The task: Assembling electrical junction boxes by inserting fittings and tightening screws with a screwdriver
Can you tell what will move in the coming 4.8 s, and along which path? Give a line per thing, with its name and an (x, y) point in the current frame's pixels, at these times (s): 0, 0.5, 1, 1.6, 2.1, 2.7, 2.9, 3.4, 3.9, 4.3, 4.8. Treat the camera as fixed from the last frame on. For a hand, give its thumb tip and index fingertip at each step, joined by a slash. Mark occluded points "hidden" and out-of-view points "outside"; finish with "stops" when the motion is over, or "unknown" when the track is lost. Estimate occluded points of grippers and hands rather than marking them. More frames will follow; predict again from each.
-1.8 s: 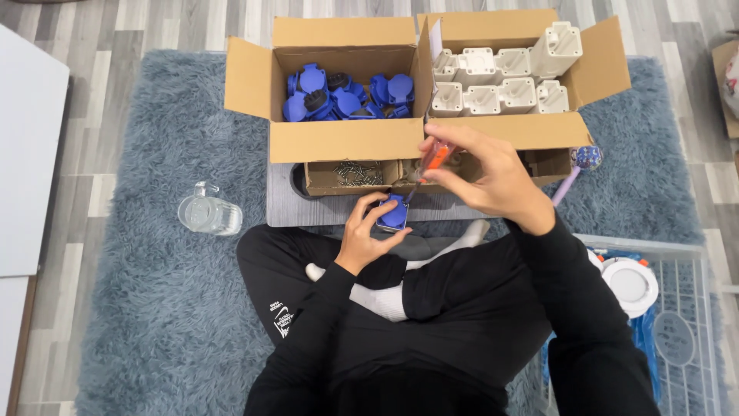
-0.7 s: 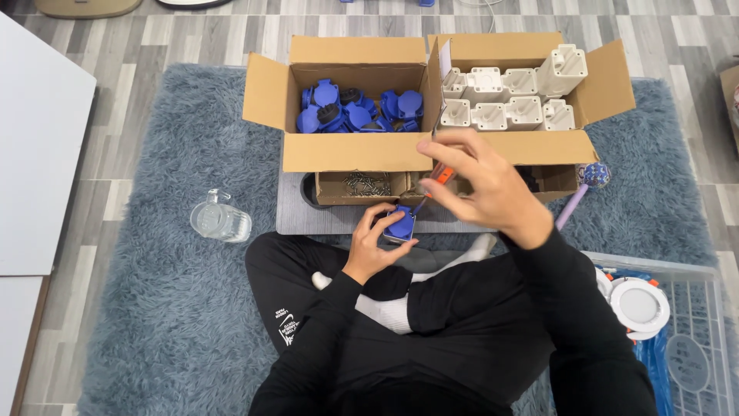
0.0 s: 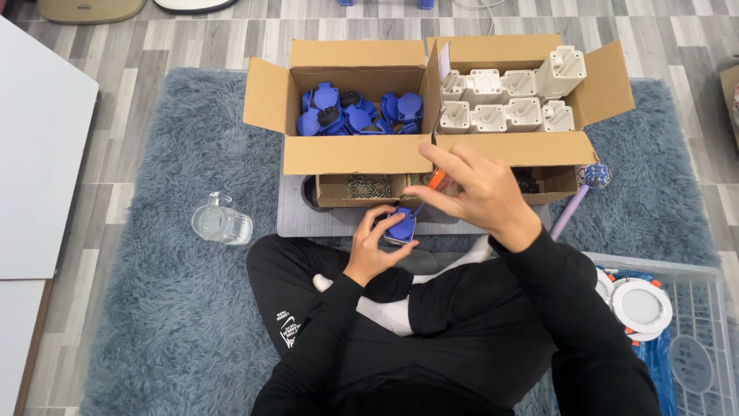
orange-handled screwdriver: (434, 185) (432, 182) (435, 189) (436, 184) (438, 185) (435, 184) (434, 183) (454, 179) (416, 188) (417, 189) (428, 187)
left hand: (416, 241)/(404, 214) (415, 240)/(405, 214) (416, 240)/(404, 214) (416, 240)/(406, 214) (417, 240)/(405, 213) (416, 239)/(404, 213) (416, 239)/(404, 213) (416, 241)/(404, 212) (413, 242)/(395, 217) (420, 242)/(392, 220) (374, 196)/(363, 183)
right hand: (413, 186)/(420, 146) (424, 189)/(419, 152) (447, 192)/(421, 144) (447, 190)/(425, 129) (418, 183)/(422, 146) (430, 196)/(417, 155) (423, 192)/(429, 149) (464, 178)/(501, 144) (410, 192)/(430, 177) (417, 192)/(435, 175) (437, 189)/(458, 170)

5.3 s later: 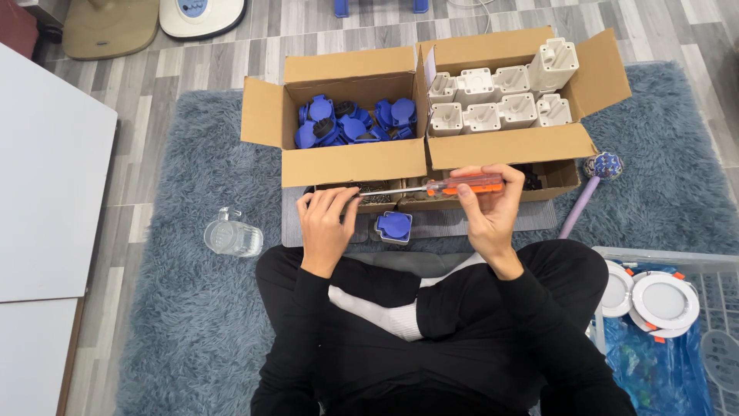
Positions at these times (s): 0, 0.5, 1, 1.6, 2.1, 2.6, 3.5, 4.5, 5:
orange-handled screwdriver: (436, 188) (449, 188) (462, 192) (460, 194) (467, 184) (448, 177) (423, 184) (421, 189) (419, 189)
small metal screw: (357, 195) (361, 199) (373, 210) (371, 219) (404, 228) (407, 212) hidden hidden hidden
left hand: (357, 195)/(358, 189) (362, 202)/(361, 197) (372, 214)/(371, 212) (370, 222)/(370, 221) (410, 248)/(396, 221) stops
right hand: (461, 184)/(485, 169) (481, 181)/(505, 165) (487, 187)/(513, 162) (487, 189)/(513, 157) (482, 175)/(504, 129) (455, 172)/(469, 130) (405, 184)/(409, 142) (404, 192)/(402, 149) (410, 193)/(401, 158)

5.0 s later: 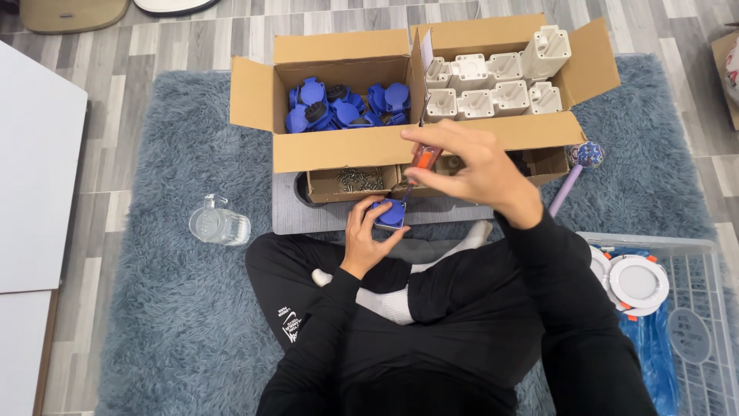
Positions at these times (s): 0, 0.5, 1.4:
right hand: (411, 170)/(404, 133) (426, 174)/(395, 130) (432, 185)/(403, 143)

